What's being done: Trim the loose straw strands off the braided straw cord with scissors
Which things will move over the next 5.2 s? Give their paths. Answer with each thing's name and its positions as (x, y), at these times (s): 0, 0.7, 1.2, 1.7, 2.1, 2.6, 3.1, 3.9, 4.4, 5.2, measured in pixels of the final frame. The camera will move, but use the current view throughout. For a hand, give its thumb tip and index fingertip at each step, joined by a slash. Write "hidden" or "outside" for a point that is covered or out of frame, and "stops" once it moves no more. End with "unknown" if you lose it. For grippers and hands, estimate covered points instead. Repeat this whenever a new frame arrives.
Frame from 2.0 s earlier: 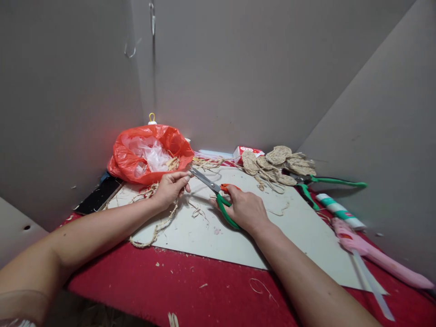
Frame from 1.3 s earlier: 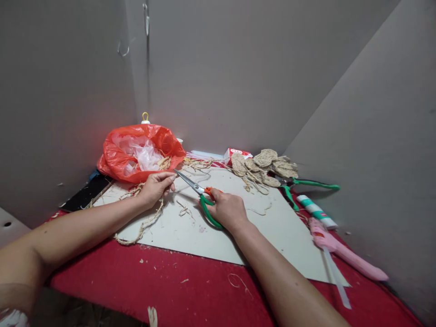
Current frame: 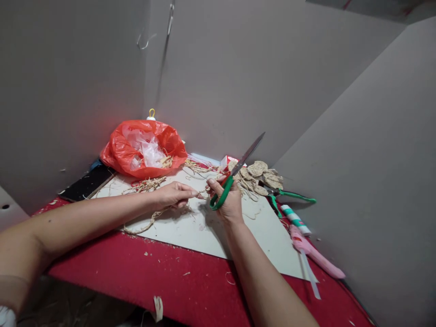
scissors with green and orange handles: (231, 175) (231, 177) (231, 177) (225, 177) (208, 199) (211, 200) (210, 199) (215, 197) (212, 198) (210, 198)
braided straw cord: (178, 203) (181, 203) (178, 206) (170, 198) (166, 203) stops
left hand: (200, 194)/(203, 200) (201, 193)/(202, 198) (199, 197)/(201, 201) (190, 185)/(191, 187) (190, 186)/(192, 188) (190, 188)/(193, 191) (190, 187)/(191, 187) (188, 181)/(191, 181) stops
right hand: (210, 181)/(218, 182) (210, 180)/(219, 183) (210, 181)/(219, 183) (211, 183)/(218, 192) (207, 209)/(213, 201) (207, 207)/(219, 204) (207, 206)/(218, 206) (209, 205)/(219, 204) (208, 206)/(217, 201) (207, 205)/(221, 205)

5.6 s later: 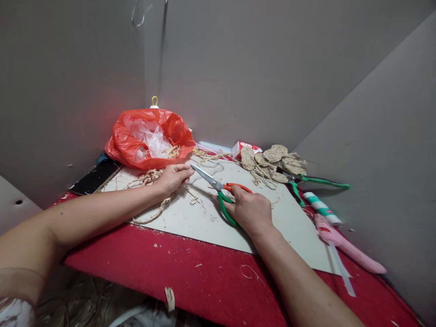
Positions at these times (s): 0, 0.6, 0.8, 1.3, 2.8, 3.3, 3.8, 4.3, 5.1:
scissors with green and orange handles: (219, 188) (239, 180) (243, 178) (256, 175) (218, 187) (219, 188) (220, 190) (222, 188) (241, 182)
braided straw cord: (170, 196) (193, 202) (195, 203) (195, 202) (167, 193) (170, 193) (169, 194) (168, 193) (175, 191)
left hand: (195, 171)/(195, 173) (208, 190)/(216, 200) (212, 197)/(218, 209) (213, 199)/(211, 199) (193, 167)/(193, 168) (195, 166)/(194, 166) (194, 168)/(195, 168) (191, 168)/(193, 168) (194, 169)/(195, 173)
right hand: (218, 195)/(232, 196) (218, 188)/(225, 188) (220, 188)/(226, 187) (230, 183)/(239, 182) (215, 195)/(226, 190) (215, 196)/(226, 196) (216, 197)/(226, 199) (222, 197)/(231, 197) (233, 188)/(245, 196)

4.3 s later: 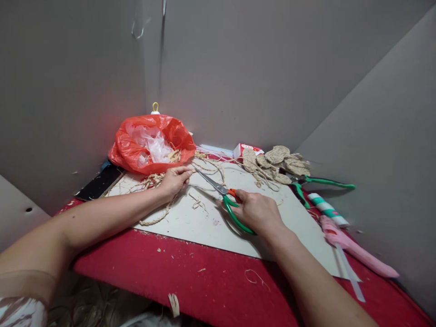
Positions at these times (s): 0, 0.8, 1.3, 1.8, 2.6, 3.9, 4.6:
scissors with green and orange handles: (224, 192) (243, 185) (247, 181) (252, 181) (263, 181) (220, 189) (246, 111)
braided straw cord: (171, 197) (177, 195) (178, 194) (181, 193) (183, 188) (173, 194) (203, 162)
left hand: (193, 172)/(194, 172) (196, 173)/(197, 177) (198, 176)/(199, 179) (198, 177)/(199, 180) (198, 174)/(199, 180) (197, 172)/(193, 179) (218, 151)/(214, 156)
right hand: (224, 200)/(234, 201) (235, 191)/(248, 199) (236, 187)/(249, 197) unknown

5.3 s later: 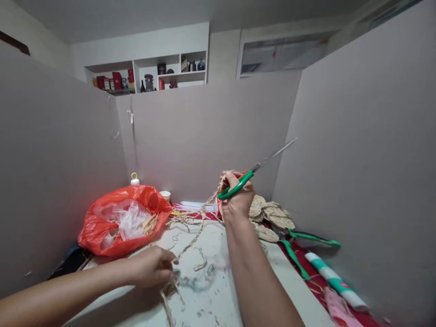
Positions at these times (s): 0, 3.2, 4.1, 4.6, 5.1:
scissors with green and orange handles: (250, 173) (273, 180) (226, 170) (189, 184) (183, 217)
braided straw cord: (198, 232) (200, 236) (191, 233) (175, 232) (170, 248)
left hand: (173, 279)/(177, 274) (170, 231)/(166, 234) (161, 246)/(163, 247) (176, 207)/(177, 215) (168, 237)/(175, 246)
right hand: (227, 172)/(232, 174) (255, 171)/(260, 171) (206, 177)/(213, 177) (176, 195)/(184, 192) (171, 227)/(179, 225)

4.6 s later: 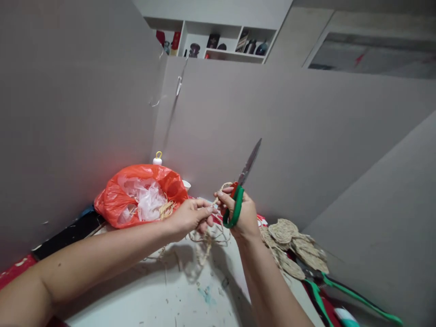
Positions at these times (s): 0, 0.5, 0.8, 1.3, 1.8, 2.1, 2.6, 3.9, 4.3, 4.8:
scissors with green and orange handles: (239, 185) (212, 218) (219, 231) (207, 242) (208, 239) (208, 241) stops
braided straw cord: (208, 236) (191, 246) (188, 245) (170, 249) (170, 249) (167, 249) stops
left hand: (220, 210)/(215, 217) (193, 236)/(196, 245) (186, 227)/(184, 235) (181, 224)/(178, 227) (178, 225)/(178, 228) (178, 225)/(181, 224) (179, 224)/(179, 221) (177, 224)/(176, 226) (177, 225)/(176, 227) (177, 223)/(179, 221)
right hand: (218, 194)/(226, 192) (197, 224)/(203, 224) (205, 236)/(214, 243) (205, 250)/(210, 240) (209, 248)/(216, 236) (208, 249)/(214, 241) (211, 250)/(218, 242) (211, 252)/(218, 241) (211, 251)/(217, 242) (210, 254)/(217, 247)

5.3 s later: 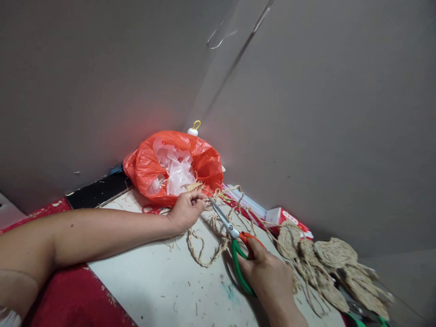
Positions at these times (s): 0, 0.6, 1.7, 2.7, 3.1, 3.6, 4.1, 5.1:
scissors with green and orange handles: (235, 235) (272, 237) (297, 239) (255, 234) (244, 232) (244, 232) (240, 233) (243, 230)
braided straw cord: (191, 228) (207, 225) (236, 246) (210, 222) (210, 217) (211, 219) (209, 219) (207, 219)
left hand: (206, 204)/(209, 201) (222, 217)/(217, 213) (239, 257)/(238, 255) (231, 206)/(226, 203) (231, 204)/(224, 201) (233, 211)/(223, 206) (231, 206)/(220, 202) (225, 200)/(226, 201)
right hand: (237, 246)/(244, 245) (246, 237)/(250, 239) (264, 236)/(272, 237) (244, 236)/(255, 244) (240, 241)/(249, 235) (243, 240)/(250, 232) (238, 241)/(246, 242) (240, 239)/(250, 233)

